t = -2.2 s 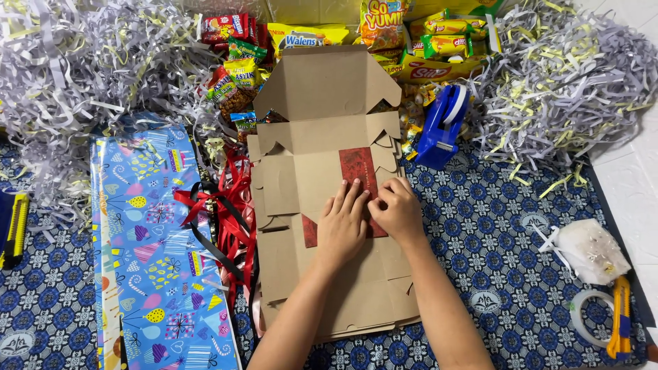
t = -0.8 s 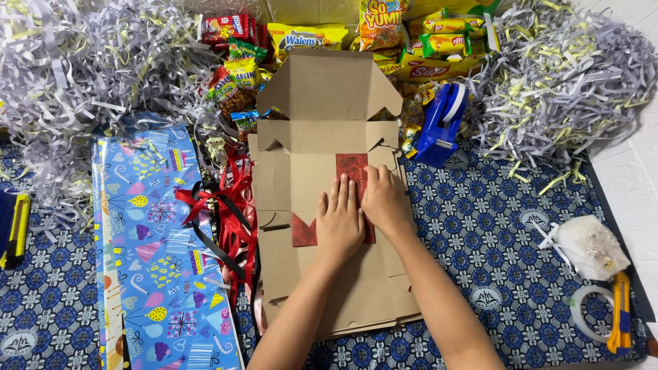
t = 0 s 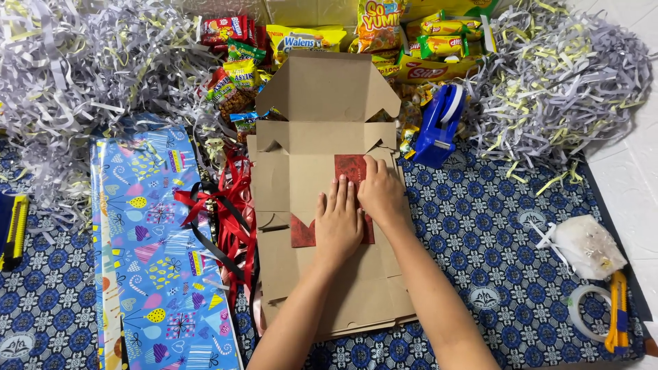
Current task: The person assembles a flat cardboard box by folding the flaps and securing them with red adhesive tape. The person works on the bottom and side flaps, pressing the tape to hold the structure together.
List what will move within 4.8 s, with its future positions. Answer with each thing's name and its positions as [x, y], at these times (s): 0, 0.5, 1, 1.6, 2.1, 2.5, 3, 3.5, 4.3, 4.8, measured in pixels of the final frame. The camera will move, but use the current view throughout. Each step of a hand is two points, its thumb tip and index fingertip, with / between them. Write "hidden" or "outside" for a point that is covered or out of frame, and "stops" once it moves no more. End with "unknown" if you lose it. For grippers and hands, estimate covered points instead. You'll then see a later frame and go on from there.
right hand: [370, 180]/[367, 160] [369, 181]/[365, 158] [369, 190]/[366, 179] [365, 202]/[368, 197] [365, 207]/[370, 206] [363, 206]/[371, 207] [369, 198]/[362, 184] [356, 181]/[360, 173] [342, 210]/[354, 158] [383, 181]/[375, 152]

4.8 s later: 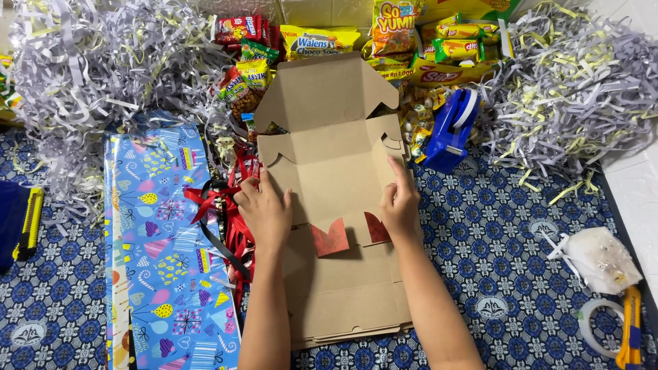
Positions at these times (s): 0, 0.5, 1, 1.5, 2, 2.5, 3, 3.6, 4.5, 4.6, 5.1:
left hand: [288, 196]/[263, 173] [303, 192]/[301, 167] [318, 193]/[310, 180] [316, 195]/[312, 179] [306, 187]/[299, 173] [303, 186]/[297, 170] [309, 190]/[305, 181] [307, 191]/[304, 177] [306, 199]/[307, 192] [307, 202]/[308, 193] [308, 212]/[309, 191]
right hand: [394, 185]/[386, 156] [400, 182]/[389, 158] [363, 192]/[358, 167] [337, 195]/[333, 183] [327, 193]/[321, 178] stops

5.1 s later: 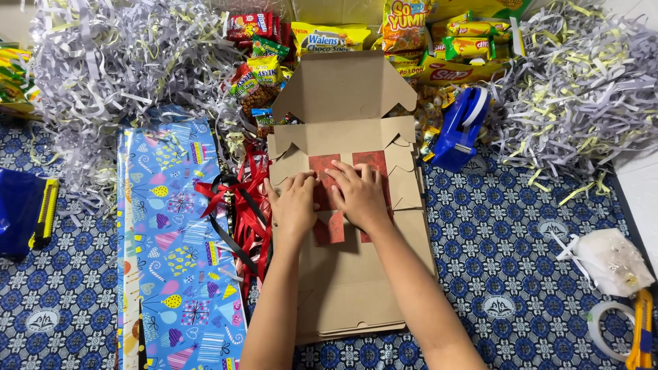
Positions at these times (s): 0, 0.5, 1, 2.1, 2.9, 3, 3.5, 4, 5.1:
left hand: [316, 207]/[317, 186] [316, 206]/[309, 175] [311, 188]/[306, 169] [314, 182]/[311, 182] [314, 194]/[307, 188] [316, 194]/[307, 188] [315, 210]/[311, 190] [313, 207]/[311, 171] [321, 208]/[314, 186]

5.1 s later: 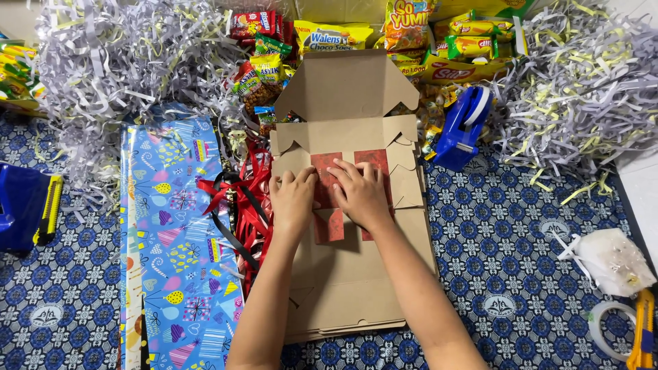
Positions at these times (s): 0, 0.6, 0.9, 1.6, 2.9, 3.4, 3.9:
brown cardboard box blank with red outer side: [347, 151] [347, 151] [347, 150] [350, 149] [342, 161] [343, 173] [348, 167]
left hand: [322, 206]/[315, 184] [323, 205]/[312, 199] [320, 200]/[314, 206] [352, 200]/[313, 165] [309, 125]/[327, 112] [346, 200]/[352, 192] [347, 202]/[355, 186]
right hand: [337, 188]/[331, 172] [336, 188]/[331, 172] [336, 187]/[331, 171] [396, 146]/[412, 120] [355, 227]/[360, 204] [387, 224]/[372, 214] [369, 196]/[364, 176]

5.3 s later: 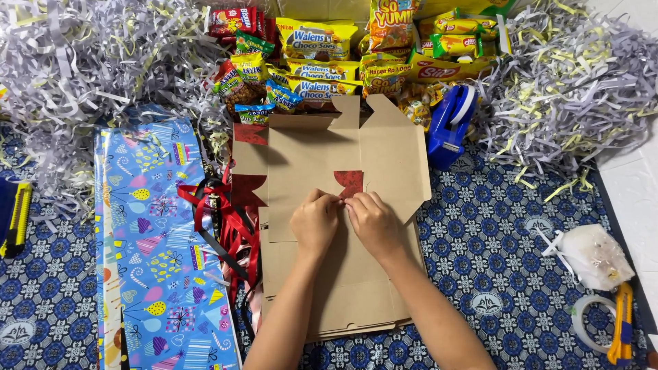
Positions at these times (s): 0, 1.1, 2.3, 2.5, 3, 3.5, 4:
right hand: [347, 205]/[348, 204] [358, 211]/[353, 207] [358, 206]/[348, 204] [355, 206]/[347, 204] [353, 208]/[342, 203] [363, 207]/[348, 202] [365, 202]/[356, 203]

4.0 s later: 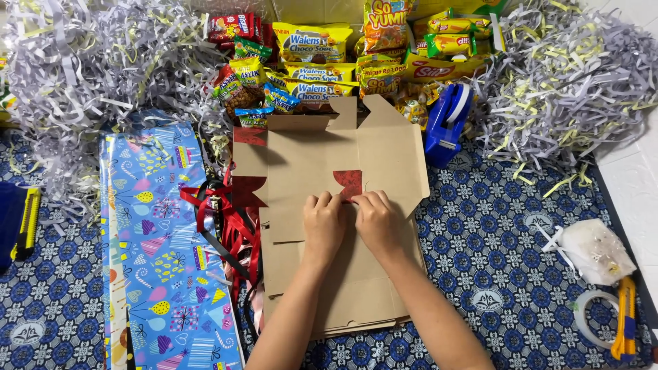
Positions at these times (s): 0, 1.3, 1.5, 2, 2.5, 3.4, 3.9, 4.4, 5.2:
left hand: [338, 208]/[340, 206] [314, 216]/[328, 216] [302, 212]/[314, 212] [305, 192]/[288, 175] [334, 209]/[333, 188] [361, 211]/[353, 182] [355, 211]/[353, 182] [354, 214]/[354, 185] [354, 212]/[347, 187]
right hand: [363, 201]/[354, 202] [381, 152]/[386, 147] [395, 162]/[402, 163] [387, 207]/[394, 194] [395, 199]/[405, 177] [375, 203]/[364, 185] [375, 196]/[355, 183] [366, 180]/[345, 157] [370, 196]/[362, 183]

